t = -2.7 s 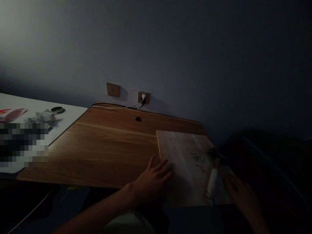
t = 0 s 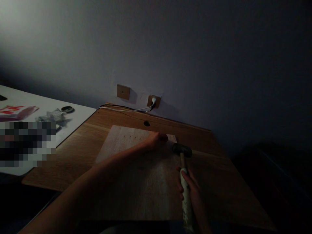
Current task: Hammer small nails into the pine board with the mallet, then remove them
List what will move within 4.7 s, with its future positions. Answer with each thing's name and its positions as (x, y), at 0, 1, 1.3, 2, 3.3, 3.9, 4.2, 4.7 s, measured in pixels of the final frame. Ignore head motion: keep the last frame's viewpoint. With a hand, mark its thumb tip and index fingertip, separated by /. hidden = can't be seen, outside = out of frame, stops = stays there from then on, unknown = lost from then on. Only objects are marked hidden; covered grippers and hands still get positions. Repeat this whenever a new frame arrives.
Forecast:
black-headed mallet with pale handle: (185, 178) (178, 166) (176, 163) stops
left hand: (164, 142)/(167, 142) (163, 142)/(168, 137) (163, 142)/(168, 137) (163, 142)/(167, 137) (163, 142)/(167, 138) (163, 142)/(168, 138) (163, 143)/(167, 138) (143, 154)/(145, 150)
right hand: (181, 168)/(176, 169) (173, 161)/(178, 152) (172, 163)/(181, 151) (170, 164)/(176, 151) stops

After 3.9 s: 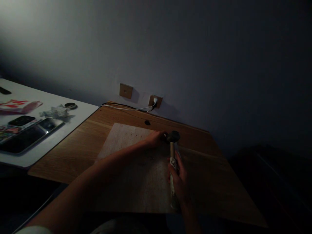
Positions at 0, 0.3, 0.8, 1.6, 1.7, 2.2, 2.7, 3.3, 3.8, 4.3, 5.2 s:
small metal nail: hidden hidden hidden (151, 144) (152, 143) (161, 137) (160, 138) (159, 136) (159, 136) (159, 139) hidden
left hand: (163, 141)/(168, 137) (162, 142)/(167, 137) (144, 152)/(146, 148) (145, 149)/(146, 149) (146, 149)/(148, 149) (157, 138)/(160, 138) (156, 140)/(159, 140) (157, 140)/(161, 133) (157, 140)/(162, 134) (150, 161)/(153, 158) (150, 138)/(153, 138)

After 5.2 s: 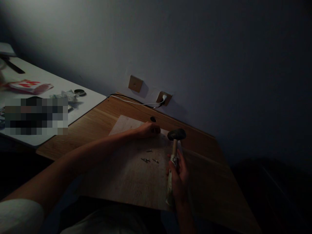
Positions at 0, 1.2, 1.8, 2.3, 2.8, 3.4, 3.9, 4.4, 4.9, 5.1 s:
black-headed mallet with pale handle: (174, 161) (166, 158) (166, 157) (165, 157) (170, 158) (174, 170) (174, 171) (173, 168) (165, 154) (165, 154)
small metal nail: (149, 151) (149, 151) (149, 151) (149, 151) (149, 149) (152, 130) stops
left hand: (155, 134)/(158, 135) (155, 135)/(161, 128) (155, 135)/(161, 128) (155, 135)/(161, 129) (148, 148)/(151, 146) (149, 133)/(152, 135) (149, 132)/(153, 133) (150, 133)/(152, 134) (151, 135)/(156, 127) (151, 134)/(156, 128)
right hand: (169, 158)/(177, 149) (162, 157)/(168, 146) (162, 158)/(168, 146) (161, 158)/(166, 146) (164, 157)/(173, 146) (171, 168)/(171, 157) (169, 167)/(174, 159) (166, 164)/(170, 155) (158, 152)/(162, 142) (158, 152)/(161, 142)

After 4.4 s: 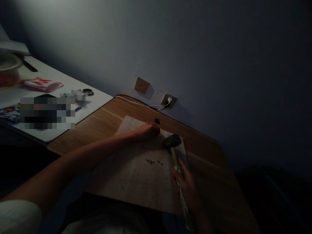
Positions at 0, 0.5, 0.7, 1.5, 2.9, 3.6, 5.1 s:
black-headed mallet with pale handle: (178, 171) (170, 157) (170, 156) (170, 156) (172, 158) (172, 159) (163, 152)
small metal nail: (157, 133) (157, 131) (157, 131) (157, 131) (155, 129) (150, 131) (151, 129)
left hand: (155, 134)/(157, 135) (156, 136)/(161, 129) (156, 136)/(161, 129) (155, 136)/(161, 129) (153, 137)/(158, 131) (147, 131)/(148, 134) (151, 133)/(154, 125)
right hand: (172, 166)/(174, 158) (163, 154)/(166, 144) (163, 154)/(166, 144) (164, 154)/(167, 144) (166, 155)/(171, 146) (166, 155)/(169, 147) (158, 152)/(160, 142)

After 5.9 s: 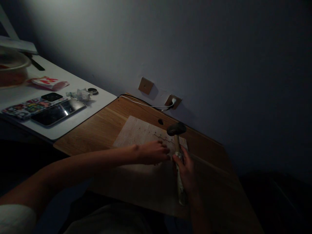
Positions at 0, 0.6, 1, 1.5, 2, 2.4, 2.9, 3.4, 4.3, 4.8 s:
black-headed mallet with pale handle: (179, 156) (173, 155) (172, 155) (167, 153) (166, 153) (165, 153) (163, 153) (164, 153) (168, 153) (166, 152)
small metal nail: (162, 162) (150, 130) (150, 131) (150, 130) (150, 129) (150, 129) (150, 129) hidden hidden hidden
small metal nail: (152, 162) (152, 162) (152, 162) (152, 162) (152, 162) (152, 162) (152, 162) (149, 147) (146, 127) (146, 128)
left hand: (162, 157)/(164, 159) (148, 130)/(150, 131) (148, 131)/(150, 131) (148, 132)/(154, 128) (147, 131)/(153, 128) (147, 132)/(153, 129) (150, 132)/(154, 127) (143, 142)/(145, 140) (142, 127)/(146, 128) (142, 129)/(146, 130)
right hand: (173, 153)/(176, 143) (168, 152)/(170, 143) (166, 152)/(169, 143) (162, 151)/(164, 142) (160, 151)/(163, 141) (159, 151)/(162, 141) (157, 151)/(159, 141) (159, 151)/(161, 141) (163, 150)/(165, 141) (160, 150)/(162, 140)

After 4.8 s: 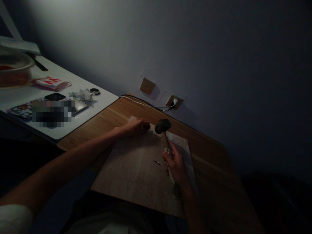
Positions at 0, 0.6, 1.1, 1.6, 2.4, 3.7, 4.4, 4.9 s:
black-headed mallet with pale handle: (168, 152) (161, 149) (161, 149) (161, 149) (162, 149) (159, 151) (170, 149) (165, 148)
small metal nail: (157, 162) (157, 162) (157, 162) (157, 162) (157, 162) (157, 162) (148, 139) (143, 126)
left hand: (144, 130)/(148, 131) (145, 129)/(150, 124) (145, 130)/(151, 124) (145, 130)/(151, 126) (145, 130)/(150, 126) (145, 130)/(150, 123) (158, 158)/(159, 161) (139, 128)/(144, 128)
right hand: (162, 150)/(164, 140) (156, 148)/(158, 137) (155, 148)/(157, 137) (156, 148)/(158, 137) (156, 148)/(158, 137) (155, 149)/(157, 138) (164, 146)/(167, 137) (159, 145)/(161, 136)

